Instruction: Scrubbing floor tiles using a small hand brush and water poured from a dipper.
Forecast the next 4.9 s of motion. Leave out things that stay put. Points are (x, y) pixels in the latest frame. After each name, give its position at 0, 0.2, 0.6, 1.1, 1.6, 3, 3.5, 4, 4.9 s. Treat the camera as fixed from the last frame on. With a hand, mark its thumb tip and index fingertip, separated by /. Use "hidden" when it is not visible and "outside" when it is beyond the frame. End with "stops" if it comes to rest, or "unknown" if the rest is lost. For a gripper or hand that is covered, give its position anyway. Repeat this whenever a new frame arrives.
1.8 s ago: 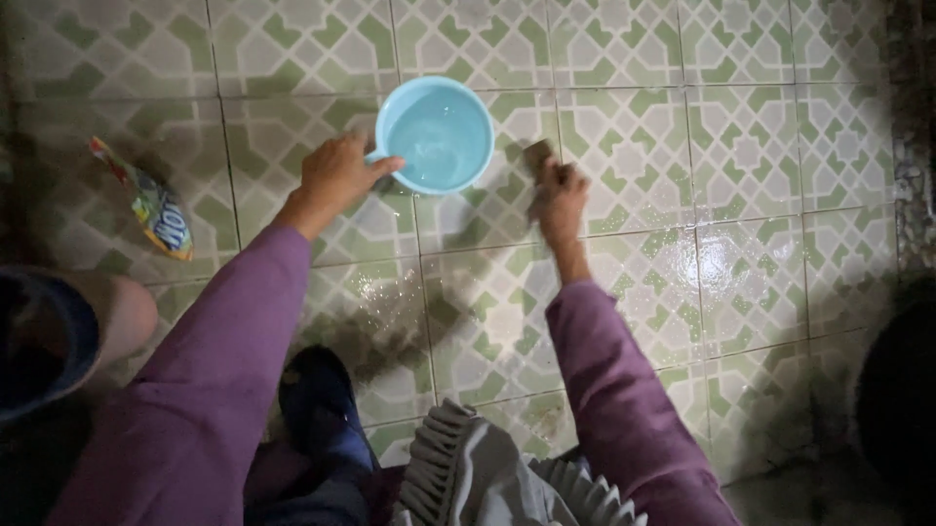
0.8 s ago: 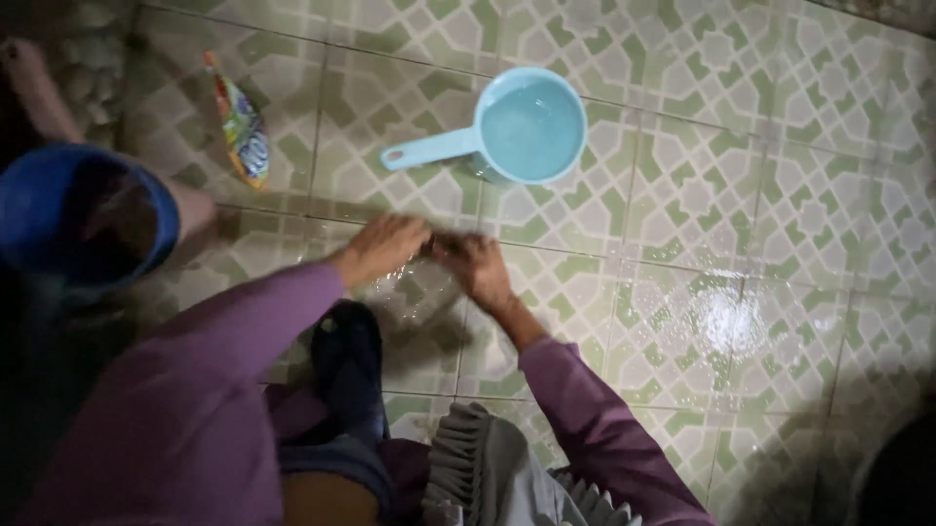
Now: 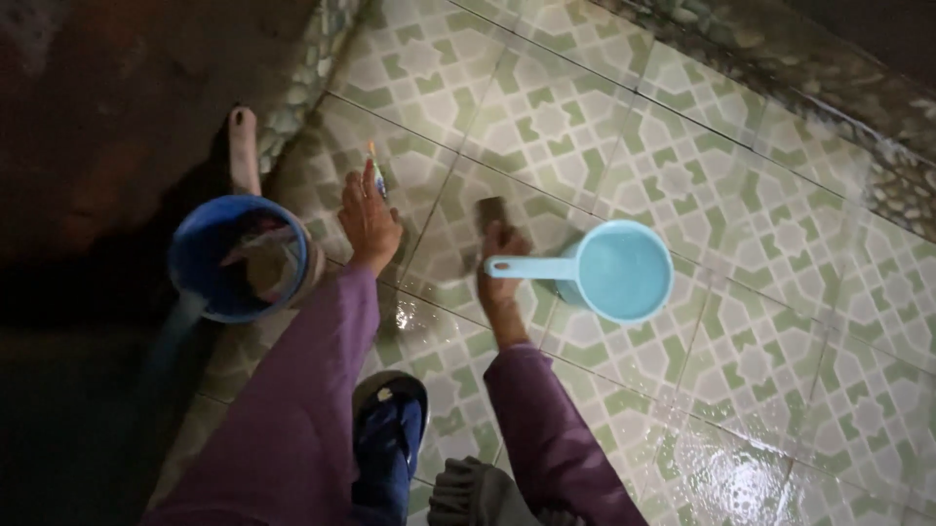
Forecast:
small wooden scrub brush: (493, 224) (409, 236) (402, 174) (406, 188) (480, 288) (678, 472) (703, 463) (722, 484) (717, 501)
colorful detergent pouch: (376, 174) (382, 174) (334, 114) (364, 186) (404, 268) (662, 433) (670, 455) (686, 485) (685, 504)
left hand: (394, 212)/(368, 162) (387, 205)/(371, 164) (351, 140)/(320, 109) (366, 169)/(365, 158) (420, 266)/(415, 257) (666, 455)/(662, 424) (691, 479)/(667, 456) (687, 495)/(679, 488) (690, 518)/(677, 511)
right hand: (491, 218)/(488, 234) (414, 251)/(398, 236) (400, 189)/(408, 162) (419, 208)/(426, 187) (483, 313)/(483, 292) (667, 481)/(672, 475) (690, 477)/(719, 450) (711, 497)/(714, 479) (716, 509)/(719, 493)

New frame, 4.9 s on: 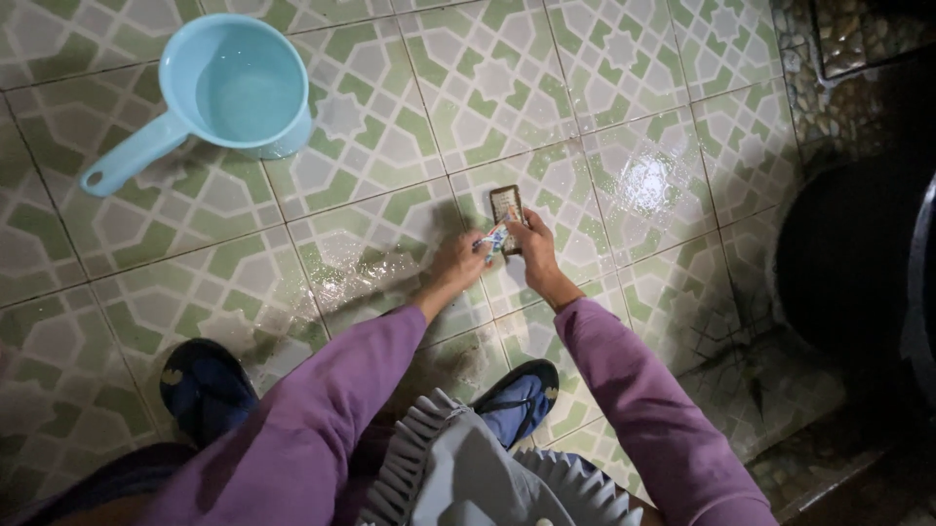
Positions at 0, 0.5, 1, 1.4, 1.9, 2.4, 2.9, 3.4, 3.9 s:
small wooden scrub brush: (507, 216) (520, 210) (487, 212) (473, 202) (453, 213) (446, 241) (370, 322) (378, 244) (446, 180)
colorful detergent pouch: (493, 238) (479, 229) (366, 127) (322, 162) (352, 157) stops
left hand: (493, 247)/(491, 249) (474, 234)/(476, 236) (353, 138)/(350, 134) (371, 119)/(379, 124) (435, 210)/(440, 209) (424, 236)/(426, 230) (340, 375)/(350, 361) (346, 279)/(347, 268) (438, 202)/(434, 205)
right hand: (505, 223)/(511, 208) (513, 219)/(518, 203) (500, 234)/(487, 194) (492, 226)/(475, 186) (470, 226)/(448, 215) (424, 246)/(417, 242) (382, 336)/(371, 336) (374, 252)/(356, 243) (453, 197)/(442, 185)

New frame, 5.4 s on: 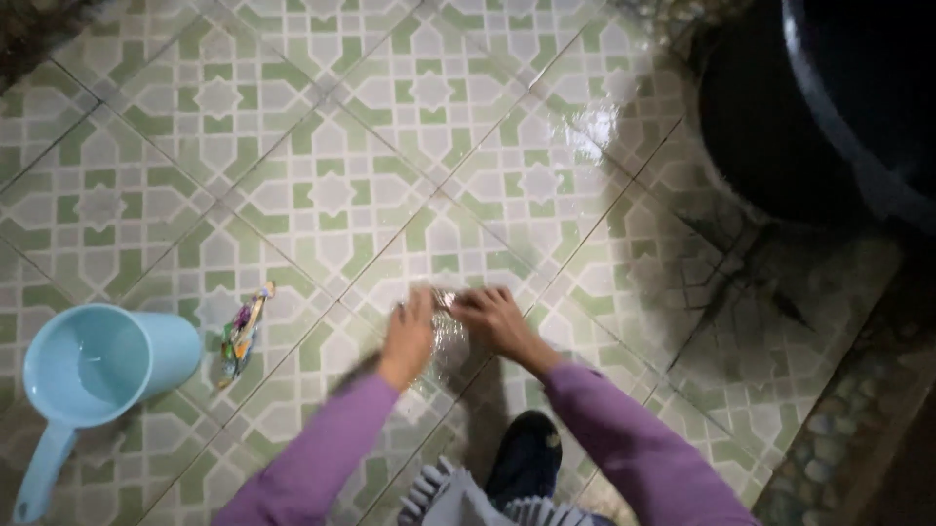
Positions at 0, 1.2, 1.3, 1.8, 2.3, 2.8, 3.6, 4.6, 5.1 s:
small wooden scrub brush: (446, 302) (523, 252) (521, 293) (518, 272) (477, 323) (443, 340) (419, 197) (453, 232) (451, 218)
left hand: (417, 332)/(427, 302) (506, 275)/(501, 263) (502, 318)/(501, 309) (503, 296)/(498, 291) (468, 357)/(457, 347) (416, 388)/(427, 351) (405, 226)/(401, 198) (444, 265)/(437, 251) (437, 247)/(433, 231)
right hand: (462, 320)/(452, 315) (532, 267)/(522, 258) (535, 308)/(520, 298) (528, 290)/(526, 278) (493, 333)/(481, 322) (458, 346)/(450, 344) (439, 200)/(431, 193) (458, 258)/(452, 238) (458, 239)/(444, 222)

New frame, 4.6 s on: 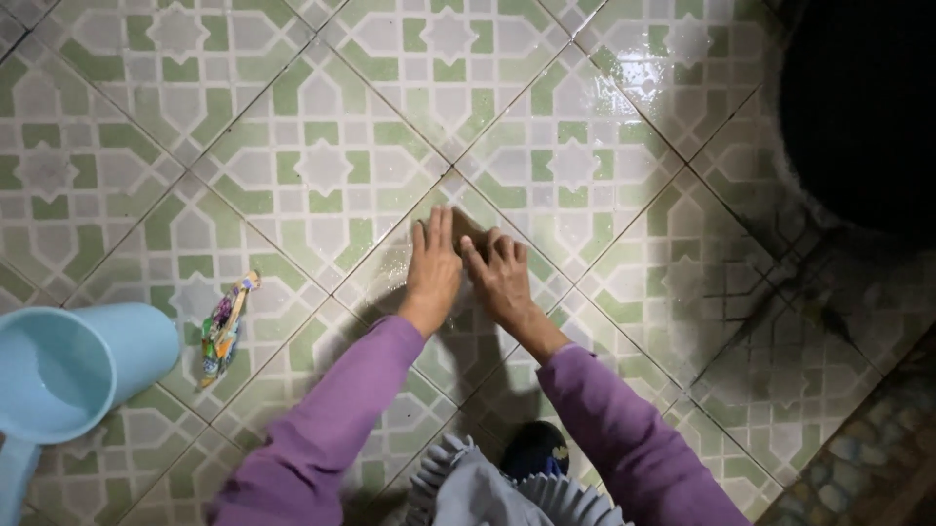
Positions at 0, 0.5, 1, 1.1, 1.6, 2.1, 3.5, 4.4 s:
small wooden scrub brush: (467, 231) (465, 213) (445, 171) (445, 206) (427, 157) (419, 177) (362, 267) (380, 352)
left hand: (454, 269)/(447, 251) (447, 246)/(443, 226) (427, 203)/(425, 180) (426, 242)/(424, 224) (408, 190)/(407, 160) (403, 211)/(402, 198) (350, 304)/(349, 295) (369, 389)/(364, 364)
right hand: (471, 261)/(465, 239) (472, 238)/(457, 219) (454, 197)/(442, 178) (456, 229)/(442, 214) (441, 183)/(422, 166) (427, 201)/(418, 184) (378, 270)/(366, 268) (370, 369)/(377, 343)

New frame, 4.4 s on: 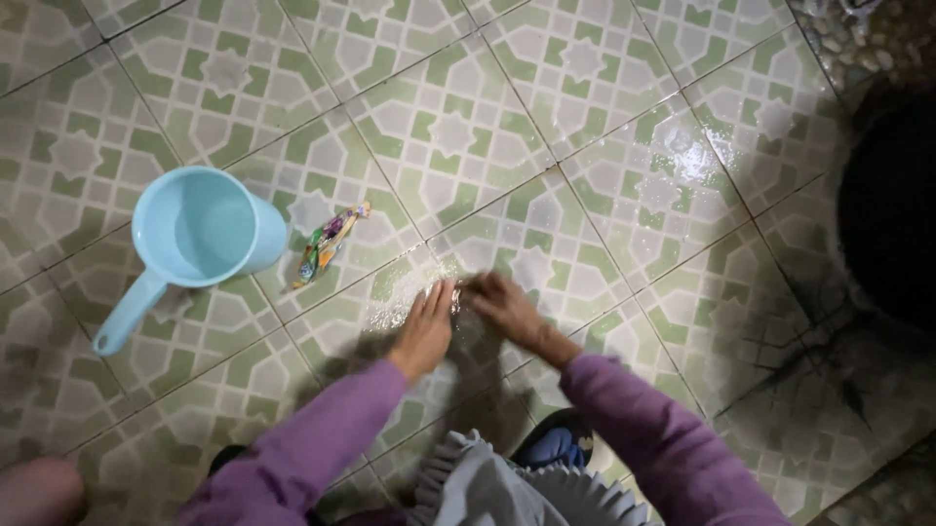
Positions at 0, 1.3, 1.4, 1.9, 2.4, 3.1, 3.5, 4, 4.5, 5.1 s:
small wooden scrub brush: (465, 294) (398, 291) (387, 266) (362, 308) (355, 218) (353, 248) (341, 231) (367, 277) (359, 299) (349, 316)
left hand: (443, 325)/(444, 302) (379, 336)/(379, 327) (366, 302)/(367, 291) (351, 358)/(348, 344) (348, 239)/(348, 228) (338, 276)/(337, 269) (327, 259)/(330, 246) (352, 314)/(352, 288) (335, 337)/(338, 325) (327, 363)/(326, 348)
right hand: (462, 301)/(464, 286) (398, 300)/(394, 307) (389, 267)/(383, 272) (363, 321)/(340, 321) (349, 227)/(342, 224) (365, 253)/(360, 252) (349, 243)/(343, 238) (370, 289)/(358, 283) (362, 315)/(351, 309) (353, 331)/(345, 325)

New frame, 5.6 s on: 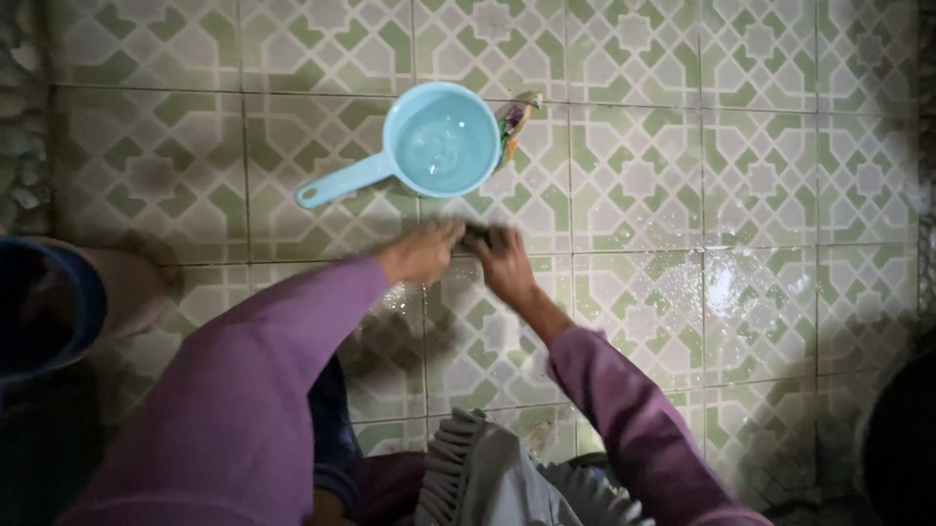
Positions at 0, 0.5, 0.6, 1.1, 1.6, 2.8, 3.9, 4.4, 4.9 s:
small wooden scrub brush: (472, 237) (471, 216) (467, 238) (517, 267) (526, 361) (580, 348) (629, 292) (633, 330) (605, 386)
left hand: (437, 269)/(441, 252) (450, 219)/(457, 213) (449, 234)/(456, 228) (496, 275)/(509, 259) (508, 369)/(505, 363) (550, 349)/(555, 341) (597, 292)/(619, 283) (605, 333)/(631, 320) (563, 399)/(583, 381)
right hand: (479, 249)/(473, 246) (461, 229)/(455, 223) (463, 248)/(460, 244) (506, 279)/(494, 269) (530, 378)/(515, 367) (603, 365)/(585, 365) (629, 305)/(628, 302) (633, 340)/(620, 336) (621, 410)/(606, 392)

